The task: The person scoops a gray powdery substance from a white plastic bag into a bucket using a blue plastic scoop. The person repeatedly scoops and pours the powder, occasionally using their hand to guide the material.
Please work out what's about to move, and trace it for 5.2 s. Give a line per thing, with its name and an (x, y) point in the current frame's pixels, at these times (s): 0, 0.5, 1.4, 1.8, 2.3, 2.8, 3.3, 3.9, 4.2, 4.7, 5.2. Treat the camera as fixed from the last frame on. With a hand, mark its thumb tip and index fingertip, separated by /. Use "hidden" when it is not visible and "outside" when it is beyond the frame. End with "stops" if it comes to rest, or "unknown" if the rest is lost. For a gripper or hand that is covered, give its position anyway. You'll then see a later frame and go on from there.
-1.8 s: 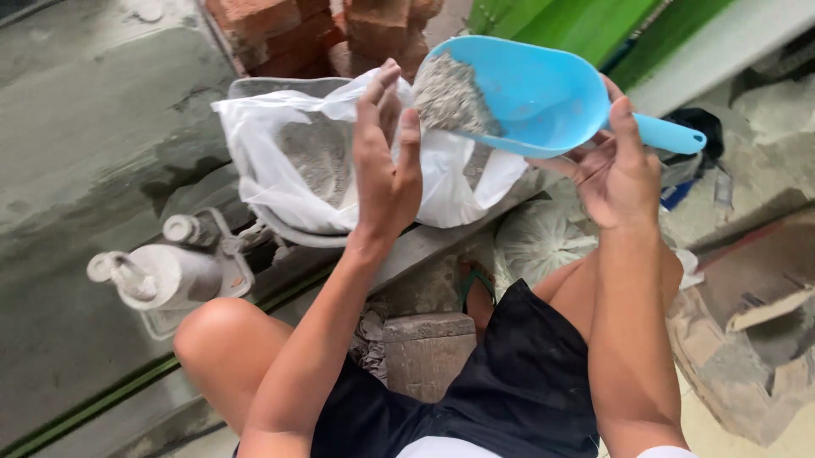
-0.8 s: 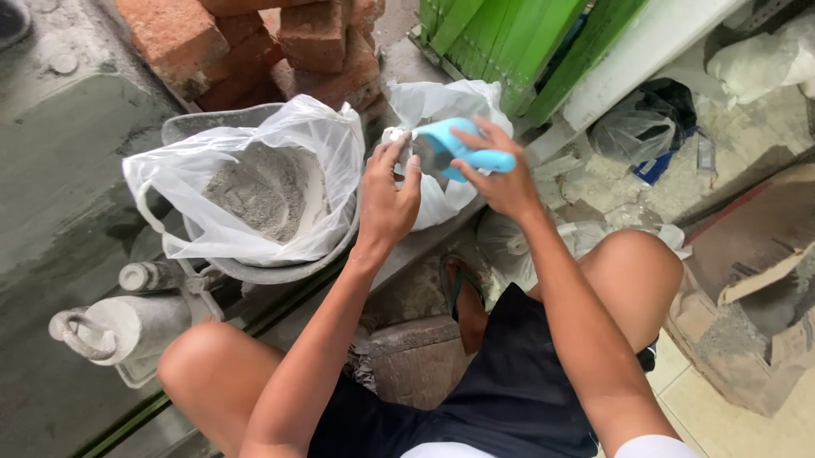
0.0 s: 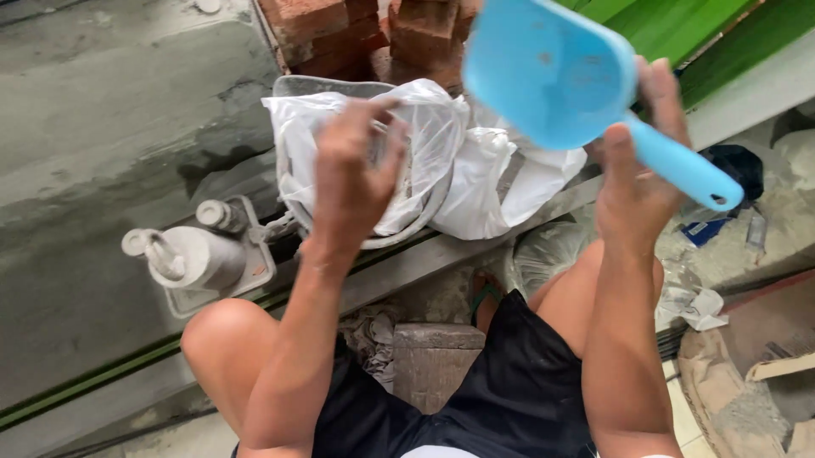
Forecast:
blue plastic scoop: (579, 89) (385, 150) (387, 104) (397, 120) (399, 160) (399, 158) (404, 157) (383, 164) (404, 159) (434, 138) (461, 128)
white plastic bag of gray powder: (388, 155) (388, 155) (347, 159) (347, 168) (353, 183) (356, 158) (354, 164) (358, 169) (359, 174) (360, 168) (361, 165)
left hand: (407, 126)/(404, 106) (265, 130)/(253, 122) (463, 160)/(458, 167) (482, 181)/(468, 199) (360, 129)/(321, 56) (313, 66)/(301, 96) (299, 146)/(303, 185) (290, 147)/(294, 191) (288, 141)/(294, 183) (283, 130)/(289, 164) (260, 128)/(231, 114)
right hand: (618, 135)/(665, 74) (409, 187)/(368, 173) (397, 142)/(361, 123) (407, 160)/(374, 142) (393, 178)/(388, 147) (394, 190)/(386, 162) (398, 172)/(397, 145) (394, 164)/(395, 139) (429, 150)/(431, 130) (478, 127)/(467, 112) (545, 116)/(514, 102)

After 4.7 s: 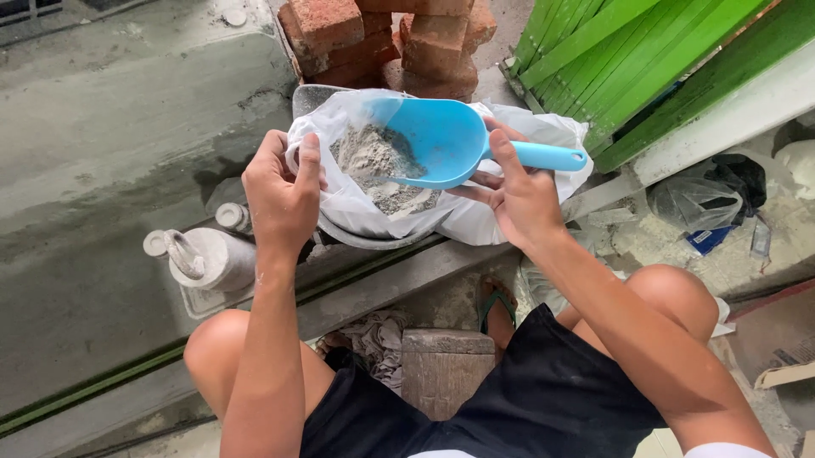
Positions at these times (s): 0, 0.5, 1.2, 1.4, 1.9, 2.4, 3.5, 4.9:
blue plastic scoop: (452, 142) (479, 133) (658, 149) (653, 173) (548, 176) (526, 184) (589, 147) (387, 168)
smaller white plastic bag: (522, 172) (522, 172) (522, 172) (589, 175) (547, 158) (559, 155) (539, 161) (489, 142)
left hand: (312, 134)/(315, 167) (294, 130)/(268, 117) (529, 210)/(519, 152) (532, 225)/(516, 162) (507, 199)/(483, 192) (501, 182)/(502, 183) (522, 192)/(518, 186) (310, 152)/(319, 172)
right hand: (495, 132)/(483, 118) (561, 121)/(529, 109) (752, 161)/(710, 136) (724, 173)/(701, 156) (545, 178)/(559, 161) (512, 190)/(512, 161) (606, 142)/(601, 128) (391, 196)/(374, 170)

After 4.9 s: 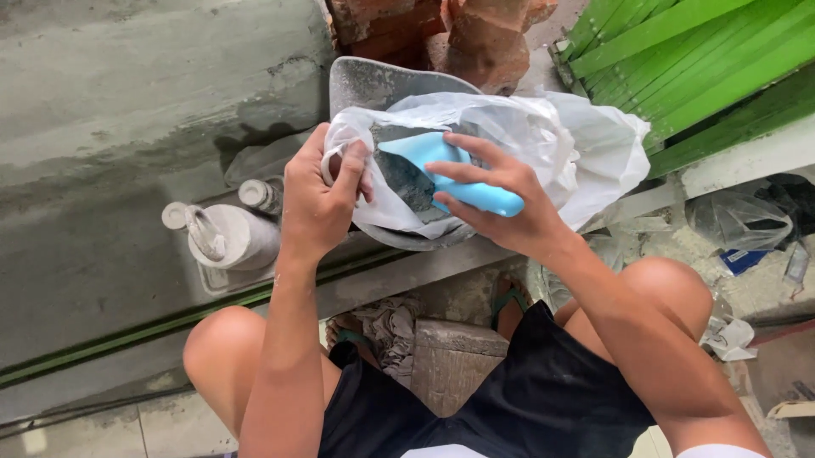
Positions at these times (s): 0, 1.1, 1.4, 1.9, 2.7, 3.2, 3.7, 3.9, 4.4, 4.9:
blue plastic scoop: (439, 165) (491, 142) (513, 145) (588, 136) (712, 176) (571, 167) (612, 139) (595, 149) (562, 177) (542, 179)
smaller white plastic bag: (592, 153) (592, 153) (592, 153) (592, 153) (592, 153) (702, 171) (668, 175) (667, 176) (606, 166) (606, 159)
left hand: (359, 142)/(366, 165) (352, 127)/(362, 130) (357, 124)/(365, 120) (432, 154)/(412, 95) (586, 245)/(577, 181) (570, 213)/(552, 161) (550, 213)/(544, 168) (561, 218)/(561, 173) (536, 199)/(518, 209) (519, 198)/(528, 218)
right hand: (440, 196)/(425, 167) (534, 130)/(525, 113) (579, 127)/(554, 112) (707, 144)/(658, 112) (781, 179)/(753, 166) (556, 188)/(557, 159) (594, 165)/(592, 138) (578, 167)/(583, 138) (532, 179)/(533, 147) (531, 189)/(526, 167)

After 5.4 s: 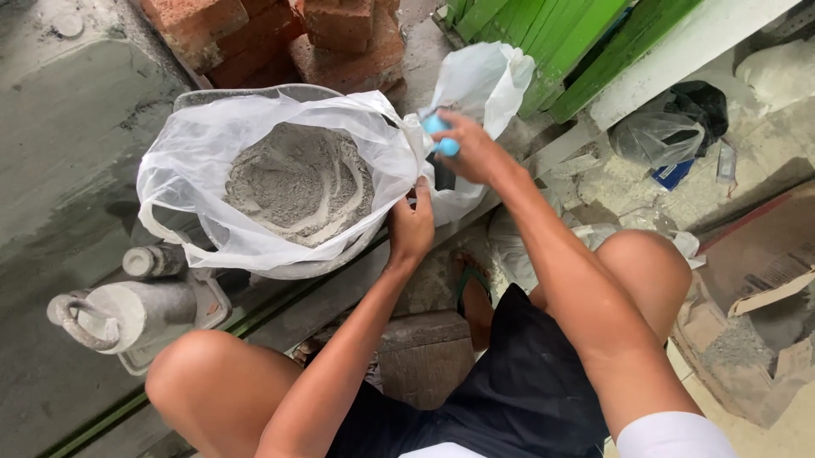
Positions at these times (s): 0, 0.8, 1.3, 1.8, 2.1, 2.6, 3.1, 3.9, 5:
blue plastic scoop: (439, 132) (548, 32) (418, 72) (319, 163) (300, 161) (277, 185) (288, 179) (309, 162) (397, 120)
smaller white plastic bag: (469, 125) (459, 145) (428, 120) stops
left hand: (420, 170)/(409, 166) (455, 216)/(441, 191) (156, 189)/(145, 201) (223, 184)/(213, 212) (191, 171)/(201, 193) (166, 178)/(196, 190) (179, 174)/(200, 163) (180, 168)/(184, 142) (112, 175)/(105, 120)
right hand: (435, 161)/(425, 149) (587, 27)/outside (506, 83)/outside (338, 199)/(295, 181) (315, 200)/(282, 172) (297, 223)/(261, 208) (292, 179)/(285, 161) (337, 143)/(336, 119) (490, 91)/(462, 73)

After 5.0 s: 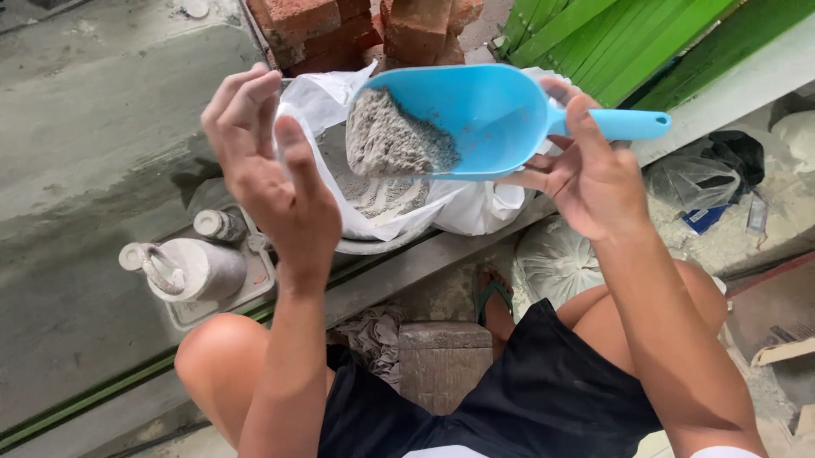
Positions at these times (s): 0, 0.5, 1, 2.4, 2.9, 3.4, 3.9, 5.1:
blue plastic scoop: (481, 122) (606, 106) (655, 130) (505, 175) (507, 154) (615, 86) (465, 139) (380, 167)
white plastic bag of gray powder: (369, 178) (369, 178) (369, 178) (369, 178) (369, 178) (369, 178) (357, 170) (379, 164)
smaller white plastic bag: (486, 201) (486, 201) (486, 201) (526, 138) (530, 137) (518, 129) stops
left hand: (285, 123)/(277, 82) (426, 137)/(431, 87) (528, 237)/(523, 183) (510, 210)/(498, 206) (492, 183)/(480, 174) (470, 195)/(470, 170) (317, 156)/(283, 143) (308, 159)/(319, 148)
right hand: (576, 104)/(543, 89) (744, 117)/(691, 85) (754, 127)/(717, 109) (481, 187)/(489, 163) (504, 176)/(495, 149) (638, 84)/(666, 35) (505, 161)/(500, 96) (392, 163)/(388, 143)

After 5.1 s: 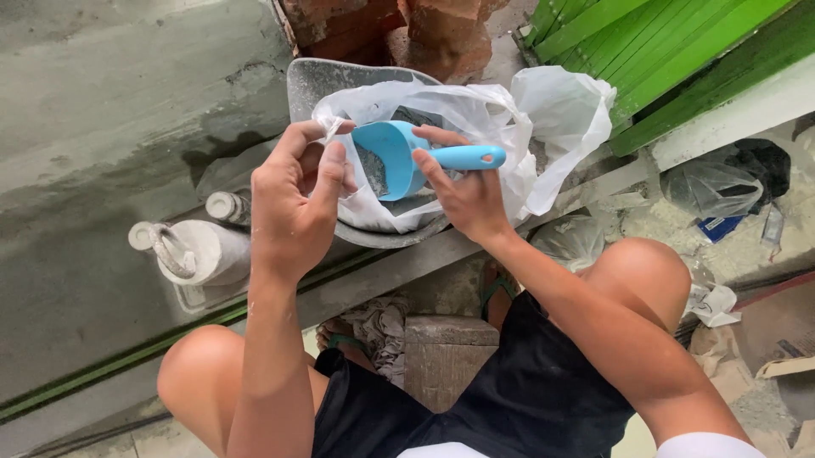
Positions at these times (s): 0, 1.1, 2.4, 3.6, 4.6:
blue plastic scoop: (405, 158) (414, 161) (420, 158) (442, 138) (528, 117)
white plastic bag of gray powder: (407, 155) (399, 157) (380, 153) (372, 150) (406, 168)
left hand: (337, 147)/(348, 135) (378, 65)/(316, 26) (324, 94)/(330, 78) (388, 129)/(354, 120) (361, 102)/(343, 79)
right hand: (419, 154)/(415, 133) (417, 182)/(401, 146) (425, 158)/(414, 124) (461, 128)/(456, 103) (614, 116)/(582, 80)

